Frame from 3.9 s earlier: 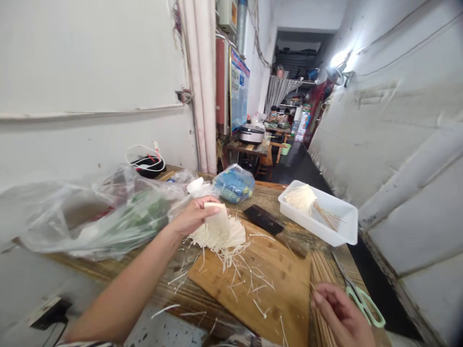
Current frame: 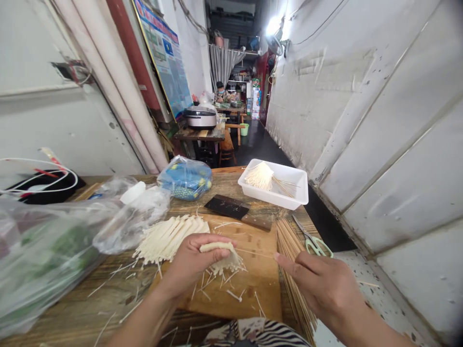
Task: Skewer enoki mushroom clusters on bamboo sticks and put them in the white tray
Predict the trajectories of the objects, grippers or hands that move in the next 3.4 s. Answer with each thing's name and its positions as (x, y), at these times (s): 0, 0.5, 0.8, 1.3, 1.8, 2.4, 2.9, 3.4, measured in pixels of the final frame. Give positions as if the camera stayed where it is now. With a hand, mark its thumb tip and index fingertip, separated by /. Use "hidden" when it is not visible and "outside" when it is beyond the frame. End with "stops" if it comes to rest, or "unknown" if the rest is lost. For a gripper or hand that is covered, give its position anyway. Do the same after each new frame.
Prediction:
large enoki mushroom cluster: (224, 255) (224, 259) (224, 259) (223, 253) (223, 254) (230, 260) (232, 257) (233, 263)
bamboo skewer: (284, 259) (278, 254) (275, 252) (272, 246) (269, 247) (270, 249) (267, 246) (269, 251)
left hand: (231, 251)/(230, 243) (234, 253)/(236, 245) (235, 255)/(236, 246) (228, 249)/(230, 224) (225, 249)/(233, 242) (232, 257)/(239, 248) (232, 252)/(242, 245) (229, 256)/(241, 262)
right hand: (297, 270)/(278, 256) (290, 265)/(272, 254) (285, 258)/(265, 254) (277, 250)/(263, 249) (280, 252)/(264, 250) (281, 252)/(263, 252) (277, 252)/(261, 250) (276, 254)/(263, 253)

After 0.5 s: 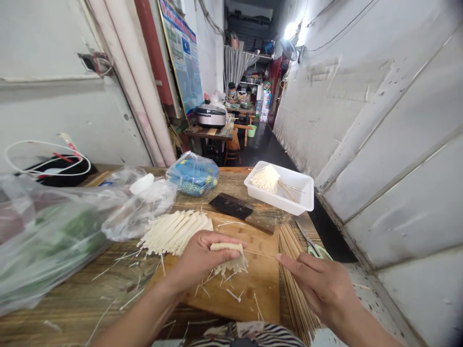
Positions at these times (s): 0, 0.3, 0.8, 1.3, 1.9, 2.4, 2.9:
large enoki mushroom cluster: (229, 257) (229, 257) (229, 251) (230, 252) (236, 259) (238, 256) (239, 262)
bamboo skewer: (284, 258) (280, 256) (278, 249) (275, 250) (276, 252) (274, 249) (275, 254)
left hand: (240, 252)/(241, 245) (240, 254)/(242, 246) (234, 248)/(237, 223) (232, 247)/(240, 241) (239, 256)/(245, 248) (239, 251)/(248, 245) (236, 254)/(247, 262)
right hand: (295, 270)/(278, 258) (291, 263)/(271, 256) (283, 254)/(269, 251) (286, 256)/(270, 253) (287, 256)/(269, 254) (283, 255)/(267, 252) (282, 257)/(269, 255)

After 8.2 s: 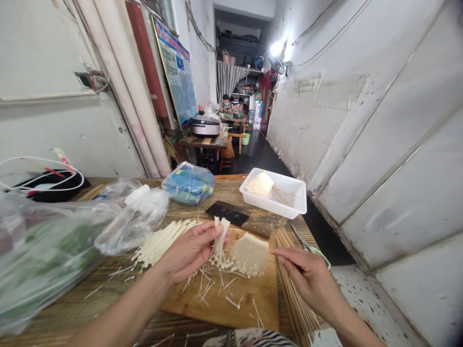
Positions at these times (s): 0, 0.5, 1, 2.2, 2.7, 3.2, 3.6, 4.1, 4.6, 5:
small enoki mushroom cluster: (220, 240) (222, 241) (223, 241) (226, 242) (227, 243) (228, 244) stops
left hand: (225, 229)/(224, 229) (226, 229)/(226, 229) (229, 231)/(228, 229) (232, 230)/(232, 233) (234, 233)/(235, 234) (235, 233)/(236, 235) (234, 231)/(241, 230) (233, 229)/(241, 228) stops

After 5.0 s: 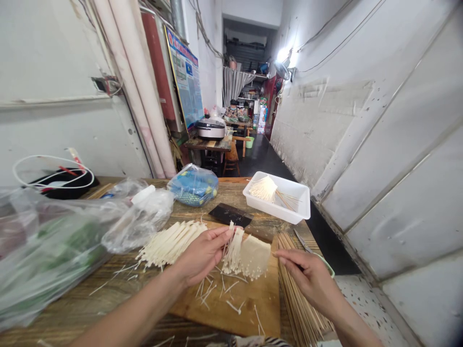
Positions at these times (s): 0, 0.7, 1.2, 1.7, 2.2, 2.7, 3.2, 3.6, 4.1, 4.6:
large enoki mushroom cluster: (255, 256) (255, 256) (256, 255) (256, 256) (255, 256) (256, 256) (256, 256) (255, 254) (254, 257) (249, 249)
bamboo skewer: (279, 254) (279, 255) (280, 255) (279, 255) (279, 255) (280, 255) (280, 256) (278, 253) (279, 256) (272, 230)
left hand: (236, 230)/(244, 228) (236, 231)/(245, 229) (237, 231)/(245, 232) (237, 231)/(244, 230) (239, 231)/(246, 233) (239, 234)/(247, 236) (241, 236)/(249, 236) (244, 239)/(251, 240) (249, 247)/(252, 250) (249, 225)/(253, 230)
right hand: (283, 259)/(272, 256) (283, 259)/(272, 255) (283, 258)/(272, 256) (284, 258)/(272, 256) (283, 259)/(272, 256) (283, 257)/(272, 254) (285, 258)/(273, 255) (281, 254)/(270, 253) (279, 257)/(270, 258) (271, 230)/(264, 233)

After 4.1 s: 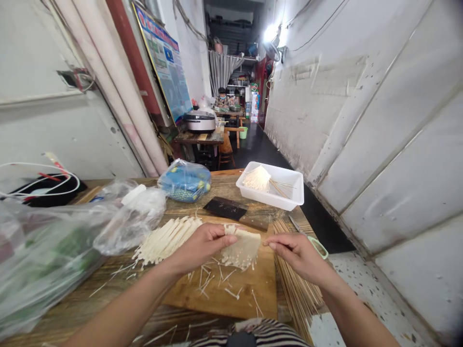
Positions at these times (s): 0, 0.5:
bamboo skewer: (270, 245) (263, 221)
small enoki mushroom cluster: (229, 243) (227, 234)
left hand: (239, 239)/(244, 241) (238, 218)/(243, 222)
right hand: (270, 246)/(261, 247) (262, 220)/(255, 223)

